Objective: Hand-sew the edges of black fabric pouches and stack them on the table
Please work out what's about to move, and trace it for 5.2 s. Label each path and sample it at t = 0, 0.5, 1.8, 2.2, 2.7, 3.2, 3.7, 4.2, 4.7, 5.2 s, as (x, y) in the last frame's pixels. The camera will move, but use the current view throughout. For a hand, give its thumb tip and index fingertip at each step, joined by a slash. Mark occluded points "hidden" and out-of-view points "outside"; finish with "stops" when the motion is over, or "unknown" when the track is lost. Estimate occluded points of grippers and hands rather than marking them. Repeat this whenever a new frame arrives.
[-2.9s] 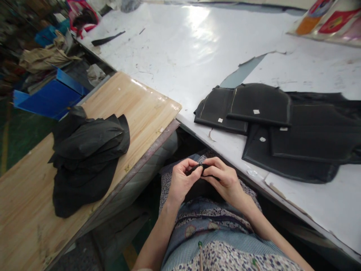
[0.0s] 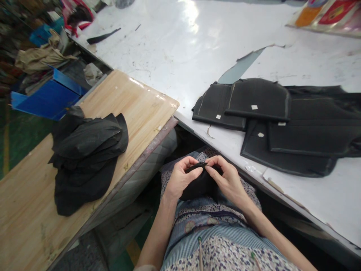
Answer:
small black fabric pouch: (201, 181) (198, 183) (191, 178) (190, 178) (191, 179) (189, 175) (188, 176) (186, 175) (188, 171) (195, 168)
left hand: (203, 168)/(199, 168) (201, 167)/(198, 168) (180, 165)/(177, 168) (184, 165)/(182, 167) (186, 166)/(184, 168) (174, 163)/(172, 165) (172, 163)/(170, 167) (170, 162)/(167, 166) (178, 167)/(179, 162) (190, 167)/(192, 170)
right hand: (207, 166)/(208, 167) (203, 166)/(207, 169) (207, 169)/(213, 174) (197, 171)/(200, 172) (198, 170)/(205, 177) (205, 166)/(212, 169) (205, 163)/(212, 168) (204, 161)/(211, 167) (197, 165)/(205, 170) (199, 168)/(207, 169)

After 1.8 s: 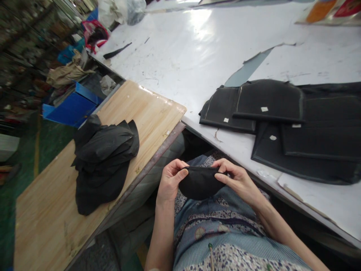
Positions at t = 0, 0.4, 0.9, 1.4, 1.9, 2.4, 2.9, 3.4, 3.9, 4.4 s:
small black fabric pouch: (200, 182) (199, 183) (200, 183) (198, 180) (197, 180) (195, 179) (197, 175) (204, 173) (209, 174) (207, 175)
left hand: (188, 169)/(186, 172) (192, 170)/(190, 171) (195, 170)/(193, 172) (183, 167)/(181, 169) (181, 167)/(179, 171) (178, 167)/(176, 170) (187, 171)/(188, 166) (198, 171)/(201, 175) (207, 170)/(204, 174) (206, 172)/(203, 175)
right hand: (216, 173)/(222, 179) (206, 176)/(209, 176) (207, 174)/(214, 181) (214, 171)/(221, 174) (214, 168)/(221, 173) (213, 166)/(220, 172) (206, 169)/(214, 175) (208, 173)/(216, 174) (207, 174)/(213, 179) (207, 174)/(211, 176)

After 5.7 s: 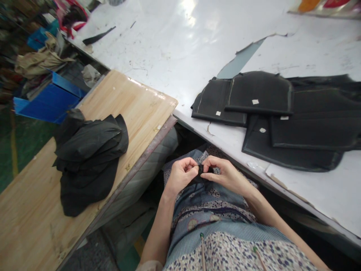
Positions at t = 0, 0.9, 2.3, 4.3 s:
small black fabric pouch: (201, 171) (196, 174) (189, 177) (258, 94)
left hand: (198, 167)/(197, 171) (199, 170)/(196, 174) (179, 166)/(176, 175) (110, 174)/(91, 171)
right hand: (202, 174)/(206, 174) (202, 166)/(206, 169) (200, 164)/(206, 170) (250, 111)/(243, 107)

